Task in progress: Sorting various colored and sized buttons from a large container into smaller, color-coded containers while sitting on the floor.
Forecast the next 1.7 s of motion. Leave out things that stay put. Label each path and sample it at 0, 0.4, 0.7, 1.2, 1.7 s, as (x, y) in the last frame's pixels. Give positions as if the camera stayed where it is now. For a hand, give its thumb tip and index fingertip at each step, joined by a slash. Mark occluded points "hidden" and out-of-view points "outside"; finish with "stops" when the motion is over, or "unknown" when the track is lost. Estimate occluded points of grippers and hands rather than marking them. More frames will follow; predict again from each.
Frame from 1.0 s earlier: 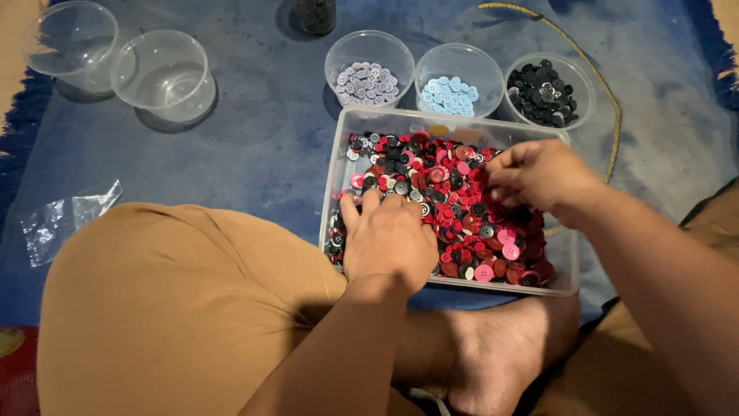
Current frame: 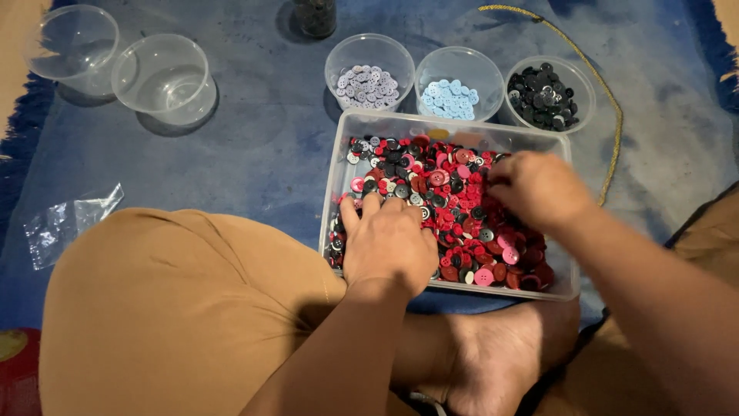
small black button: hidden (429, 212) (433, 215) (454, 222) (472, 206)
left hand: (423, 232)/(415, 230) (430, 224)/(421, 215) (433, 223)/(429, 231) (434, 227)/(436, 243) (432, 241)/(435, 240)
right hand: (498, 192)/(490, 182) (449, 224)/(440, 221) (445, 222)/(433, 220) (467, 226)/(460, 221) (483, 213)/(476, 207)

